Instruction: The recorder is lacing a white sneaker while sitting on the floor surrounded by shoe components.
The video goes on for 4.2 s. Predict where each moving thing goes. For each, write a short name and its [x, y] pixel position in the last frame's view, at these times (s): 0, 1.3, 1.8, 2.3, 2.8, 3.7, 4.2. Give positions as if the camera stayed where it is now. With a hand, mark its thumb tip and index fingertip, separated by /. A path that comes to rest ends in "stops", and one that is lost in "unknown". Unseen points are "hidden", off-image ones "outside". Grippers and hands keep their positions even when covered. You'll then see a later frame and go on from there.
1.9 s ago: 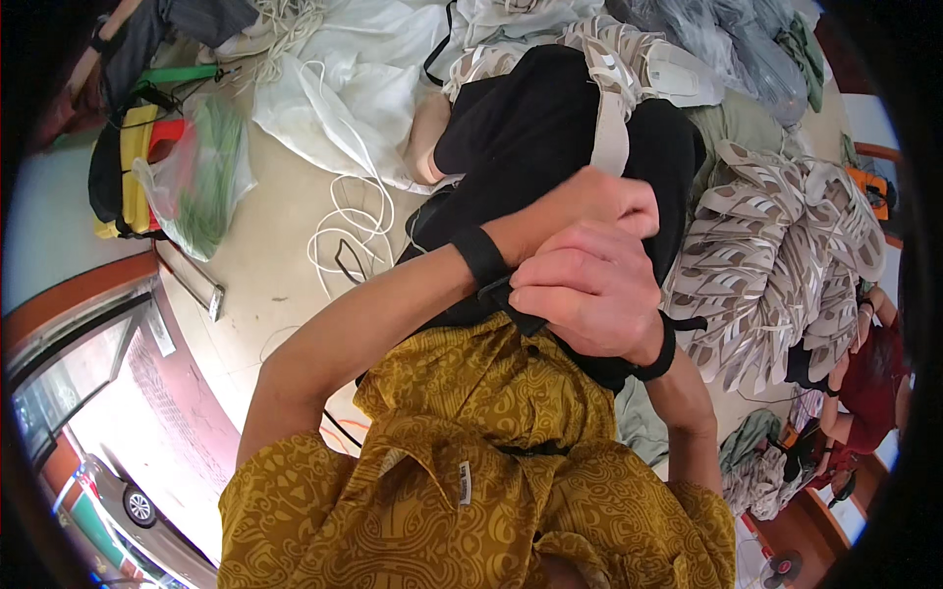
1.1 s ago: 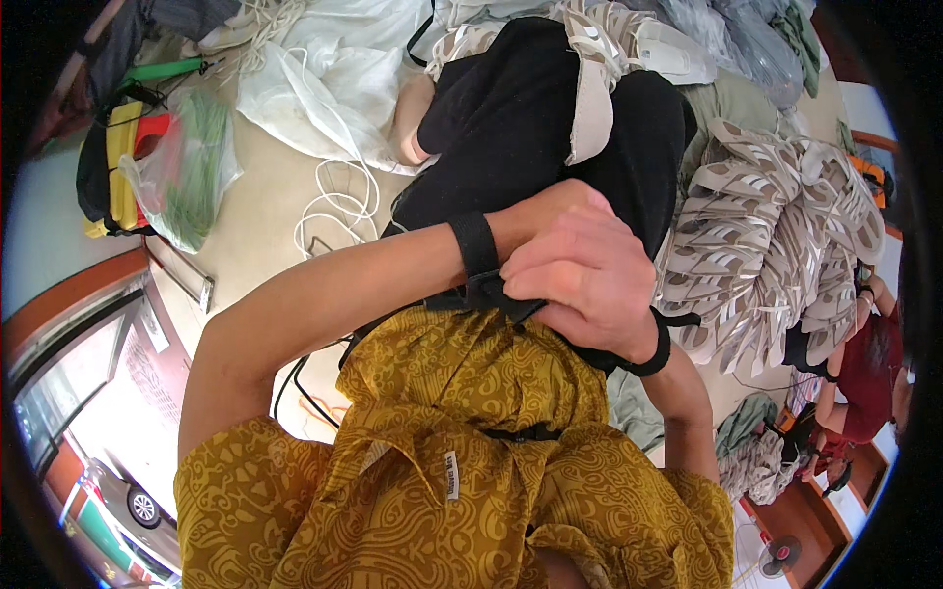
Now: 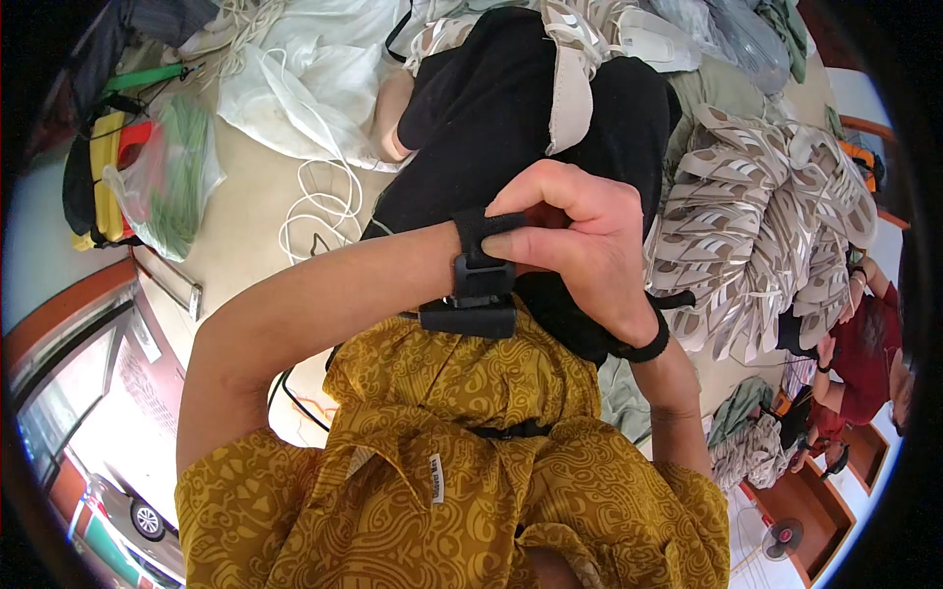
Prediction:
left hand: [616, 264]/[610, 240] [620, 186]/[619, 177] [635, 178]/[621, 167] [621, 261]/[625, 257] [661, 176]/[653, 178] [644, 59]/[643, 67] outside/[663, 18]
right hand: [497, 249]/[494, 218] [519, 209]/[528, 163] [490, 284]/[490, 263] [462, 321]/[476, 295] [344, 290]/[370, 270] [454, 397]/[488, 305] [434, 286]/[418, 129]

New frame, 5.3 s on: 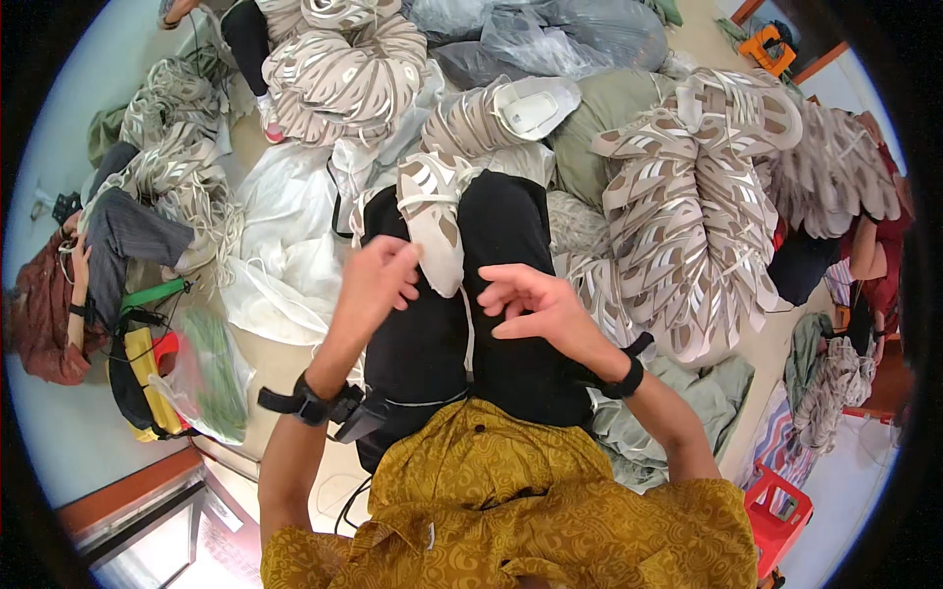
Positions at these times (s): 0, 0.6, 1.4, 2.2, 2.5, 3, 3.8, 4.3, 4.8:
white and beige sneaker upper: [432, 214] [426, 131] [491, 243] [491, 256] stops
white shoelace: [430, 191] [438, 105] [489, 230] [492, 249] [475, 240] [473, 236] [483, 246] [496, 244] [460, 226]
left hand: [410, 242]/[411, 249] [369, 128]/[391, 117] [459, 315]/[476, 302] [427, 267]/[412, 260] [447, 210]/[436, 214] [406, 198]/[415, 195] [470, 279]/[466, 268] [463, 256]/[465, 259] [180, 148]/[200, 127]
right hand: [496, 334]/[480, 276] [521, 323]/[506, 282] [554, 256]/[548, 232] [541, 244]/[540, 201] [505, 245]/[490, 210] [509, 244]/[493, 209] [538, 232]/[527, 193] [541, 225]/[528, 187] [529, 238]/[519, 192]

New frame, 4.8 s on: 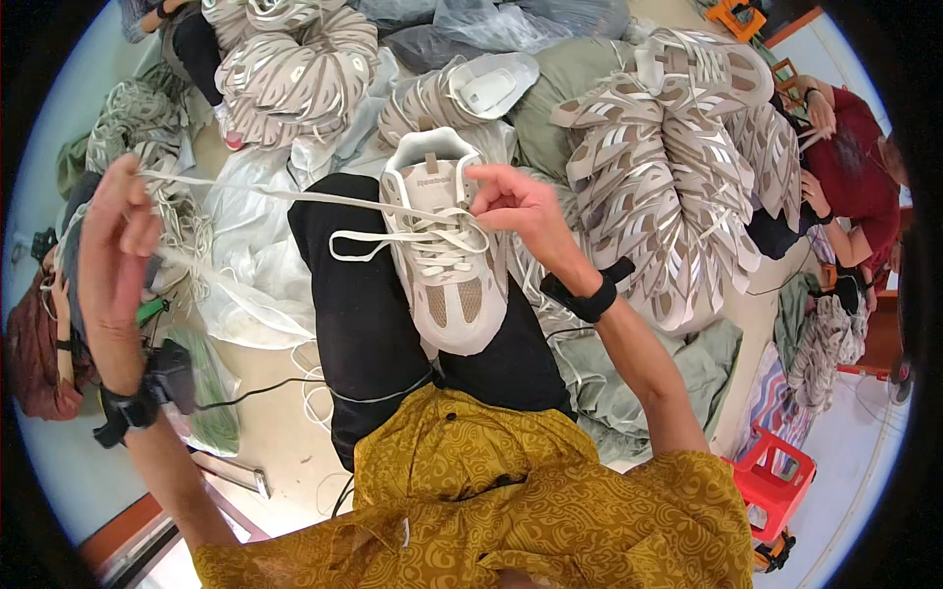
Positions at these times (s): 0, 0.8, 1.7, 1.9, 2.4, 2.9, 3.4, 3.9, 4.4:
white shoelace: [405, 218] [435, 226] [439, 217] [439, 216] [446, 214] [462, 213] [456, 215] [439, 218] [434, 222]
left hand: [123, 183]/[141, 157] [394, 231]/[393, 209] [366, 212]/[362, 210] [356, 215]/[352, 211] [401, 244]/[403, 229] [398, 234]/[396, 221] [388, 230]/[383, 202] stops
right hand: [482, 221]/[467, 175] [479, 191]/[458, 175] [551, 149]/[540, 139] [589, 134]/[575, 121] [598, 131]/[585, 116] [653, 137]/[640, 115] [620, 155]/[607, 141] [490, 232]/[461, 218] [478, 230]/[440, 196]

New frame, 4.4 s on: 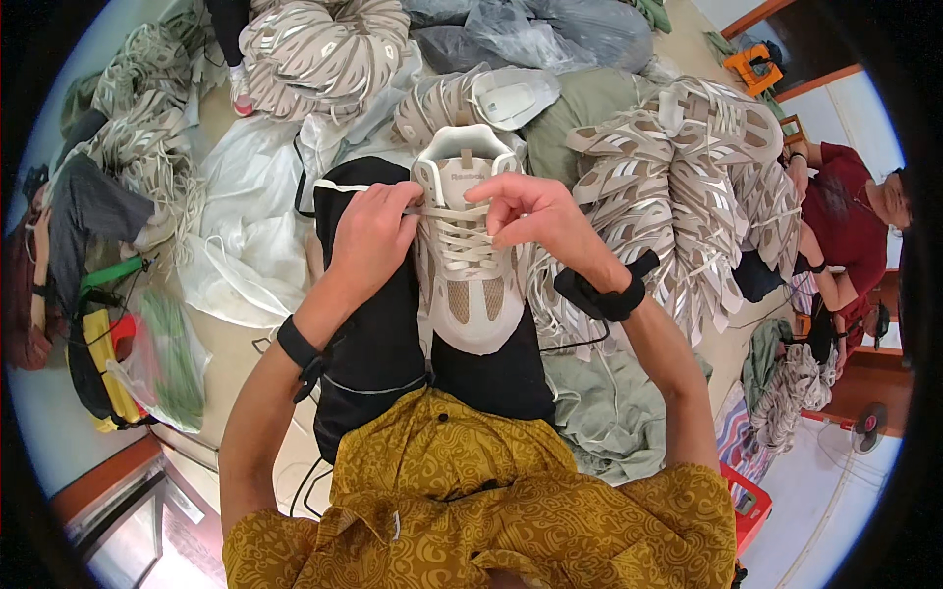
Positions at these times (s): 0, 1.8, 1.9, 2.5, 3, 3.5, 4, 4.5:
white shoelace: [458, 222] [430, 220] [430, 221] [458, 217] [464, 210] [463, 211] [455, 215] [456, 208]
left hand: [412, 216]/[416, 191] [300, 206]/[314, 184] [287, 206]/[300, 183] [263, 174]/[269, 153] [250, 151]/[266, 142] [230, 143]/[246, 128] [218, 207]/[224, 193] [181, 131]/[195, 116]
right hand: [503, 237]/[471, 197] [490, 234]/[475, 188] [490, 232]/[476, 186] [533, 214]/[527, 181] [627, 175]/[622, 152] [611, 188]/[608, 180] [599, 201]/[595, 193] [631, 162]/[631, 157]

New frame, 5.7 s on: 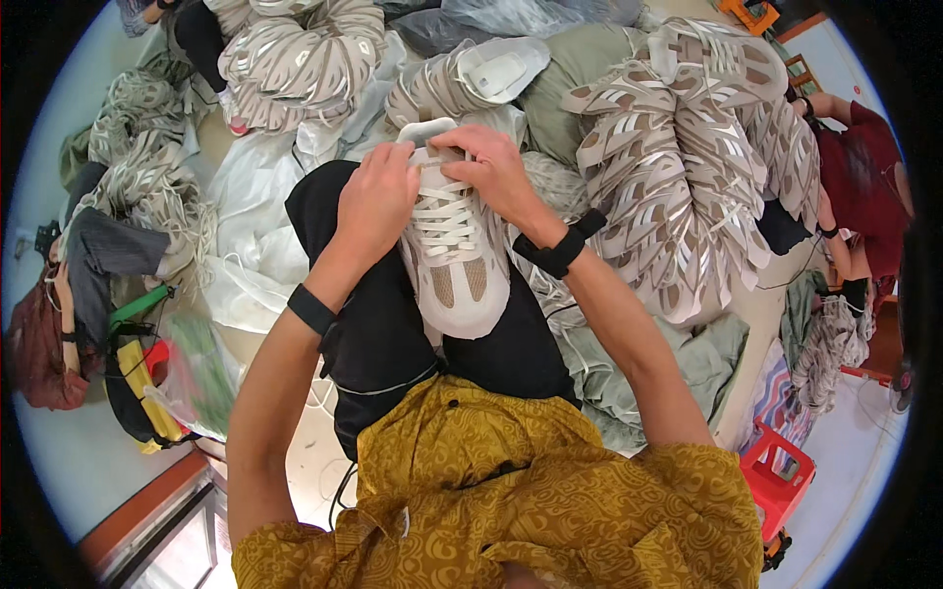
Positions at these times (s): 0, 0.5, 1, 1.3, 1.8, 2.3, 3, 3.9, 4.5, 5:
white shoelace: [443, 214] [443, 203] [443, 197] [435, 195] [430, 189] [453, 193] [465, 191] [369, 233] [466, 203] [487, 210]
left hand: [413, 171]/[408, 148] [402, 187]/[406, 163] [400, 188]/[402, 179] [383, 180]/[382, 177] [213, 187]/[221, 180] [395, 178]/[391, 147] [326, 126]/[337, 142] [99, 187]/[134, 174] [107, 234]/[115, 218] [131, 221]/[140, 212]
right hand: [450, 165]/[440, 145] [484, 168]/[475, 128] [500, 162]/[483, 133] [501, 162]/[480, 126] [516, 171]/[507, 147] [521, 115]/[516, 80] [525, 124]/[518, 87] [437, 202]/[400, 138] [778, 170]/[775, 156] [799, 206]/[796, 190]

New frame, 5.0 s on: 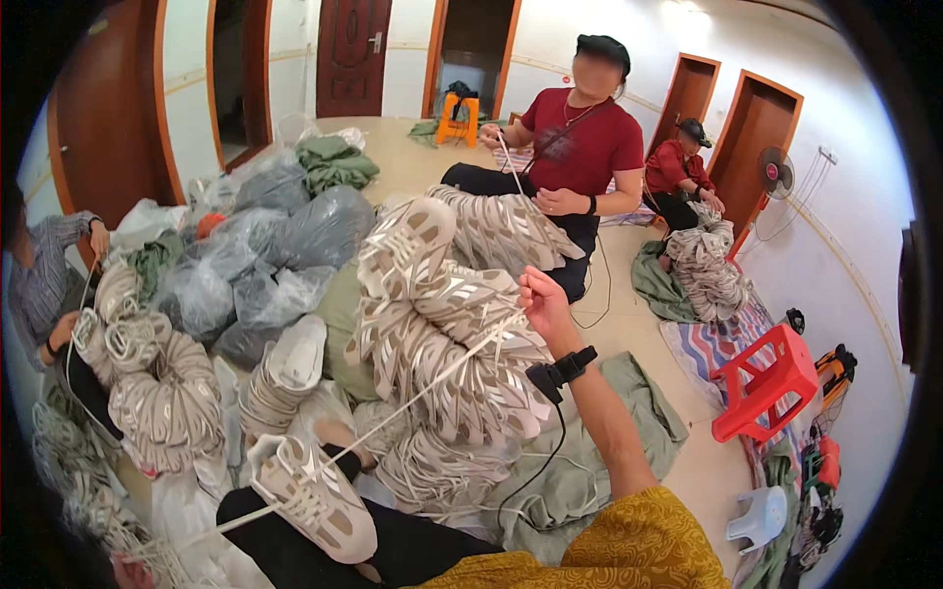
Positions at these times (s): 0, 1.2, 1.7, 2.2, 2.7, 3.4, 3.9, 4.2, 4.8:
white shoelace: [306, 486] [284, 497] [292, 493] [299, 489] [300, 491] [302, 489] [303, 489] [301, 485] [257, 530]
right hand: [530, 273]/[522, 264] [546, 271]/[537, 271] [540, 276]/[534, 269] [532, 280]/[529, 269] [538, 280]/[533, 270] [497, 302]/[493, 303] [469, 311]/[466, 314] [405, 355]/[408, 360] [291, 550]/[285, 544]

